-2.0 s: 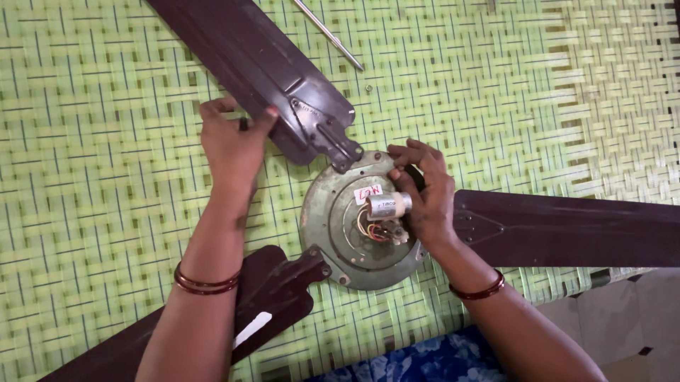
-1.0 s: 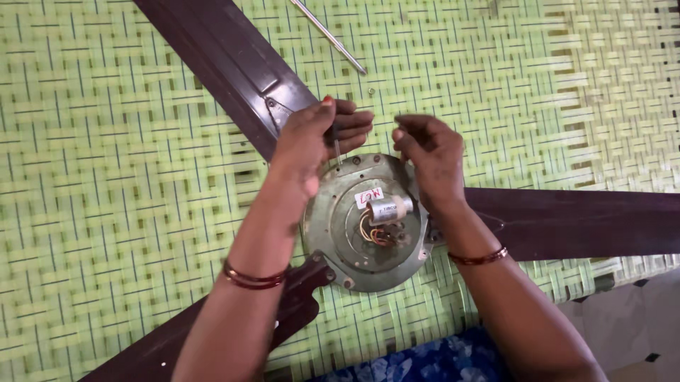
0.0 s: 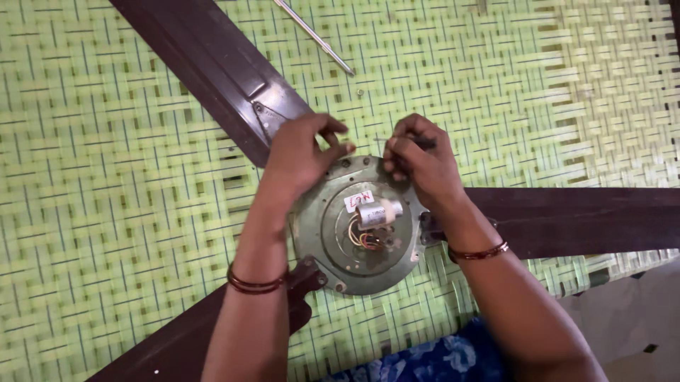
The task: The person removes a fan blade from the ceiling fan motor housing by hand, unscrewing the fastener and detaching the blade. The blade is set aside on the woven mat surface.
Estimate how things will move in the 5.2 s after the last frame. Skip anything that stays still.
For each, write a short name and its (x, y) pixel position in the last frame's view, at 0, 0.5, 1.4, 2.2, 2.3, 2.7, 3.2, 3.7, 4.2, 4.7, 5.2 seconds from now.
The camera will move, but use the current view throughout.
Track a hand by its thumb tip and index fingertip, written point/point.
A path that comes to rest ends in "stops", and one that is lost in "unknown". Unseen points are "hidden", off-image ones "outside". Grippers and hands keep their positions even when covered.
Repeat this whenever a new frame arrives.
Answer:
small black-handled screwdriver: (416, 142) (404, 140) (410, 151) (395, 151) (395, 151) (394, 153) (397, 151) (393, 143) (394, 146) (401, 147) (402, 149)
left hand: (356, 148)/(344, 125) (361, 173)/(353, 150) (359, 160)/(346, 156) (357, 156)/(346, 157) (352, 160)/(351, 156) (353, 162)/(353, 157) (352, 159)/(349, 155) (351, 160)/(350, 156) (346, 146)/(338, 149) (326, 117)/(317, 122) (320, 113)/(313, 117)
right hand: (392, 137)/(392, 139) (400, 142)/(397, 133) (408, 146)/(402, 151) (388, 152)/(388, 148) (383, 152)/(387, 150) (380, 155)/(386, 146) (388, 153)/(391, 148) (394, 145)/(389, 141) (385, 149)/(384, 147) (391, 144)/(390, 144) (392, 150)/(390, 147)

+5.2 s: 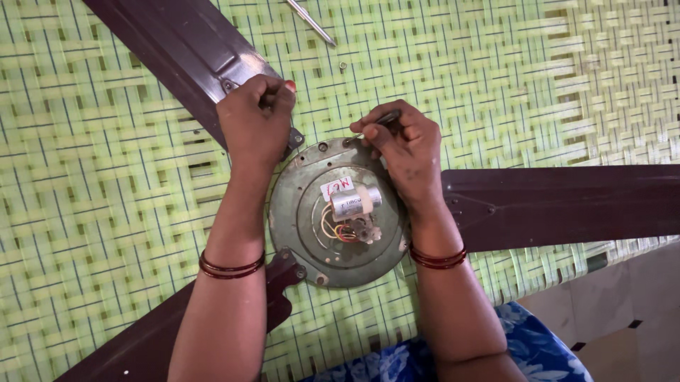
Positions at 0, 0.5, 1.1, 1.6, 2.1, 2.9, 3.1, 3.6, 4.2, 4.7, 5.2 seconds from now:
small black-handled screwdriver: (378, 122) (377, 122) (378, 123) (377, 123) (360, 131) (349, 132) (359, 133) (372, 144) (363, 149) (365, 144) (367, 142)
green ceiling fan motor with two attached blades: (339, 212) (339, 212) (339, 212) (339, 212) (339, 212) (339, 212) (339, 212) (353, 228) (325, 219) (325, 216) (331, 217)
left hand: (291, 84)/(284, 89) (292, 85)/(285, 89) (293, 87)/(286, 91) (294, 89)/(289, 88) (342, 147)/(347, 117) (300, 97)/(312, 94) (305, 91)/(313, 89) (311, 179)/(308, 175) (296, 192)/(262, 208) (298, 182)/(267, 189) (310, 183)/(270, 191)
right hand: (367, 123)/(366, 120) (375, 118)/(373, 100) (387, 113)/(377, 111) (384, 118)/(376, 110) (352, 137)/(353, 119) (362, 125)/(354, 121) (369, 127)/(361, 124) (379, 137)/(375, 134) (372, 146)/(371, 142) (372, 139)/(369, 132) (367, 144)/(364, 136)

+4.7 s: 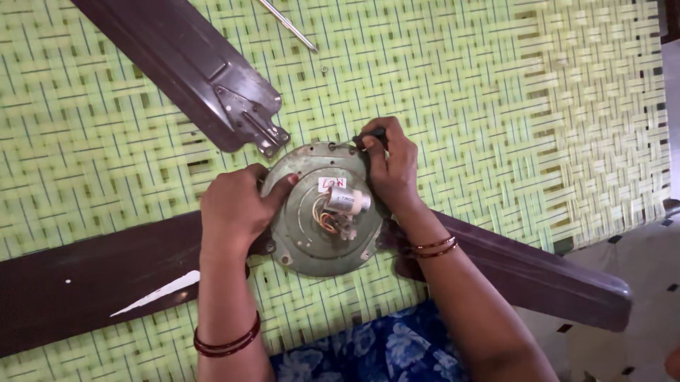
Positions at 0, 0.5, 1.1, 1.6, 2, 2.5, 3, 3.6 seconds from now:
left hand: (296, 177)/(265, 185) (308, 178)/(268, 187) (308, 177)/(268, 189) (308, 175)/(269, 188) (309, 175)/(270, 191) (308, 174)/(270, 198) (311, 178)/(272, 196) (309, 175)/(271, 191)
right hand: (370, 134)/(367, 128) (365, 139)/(362, 131) (374, 134)/(364, 129) (359, 139)/(358, 134) (353, 141)/(357, 133) (358, 137)/(355, 130) (364, 129)/(363, 124) (355, 137)/(356, 130)

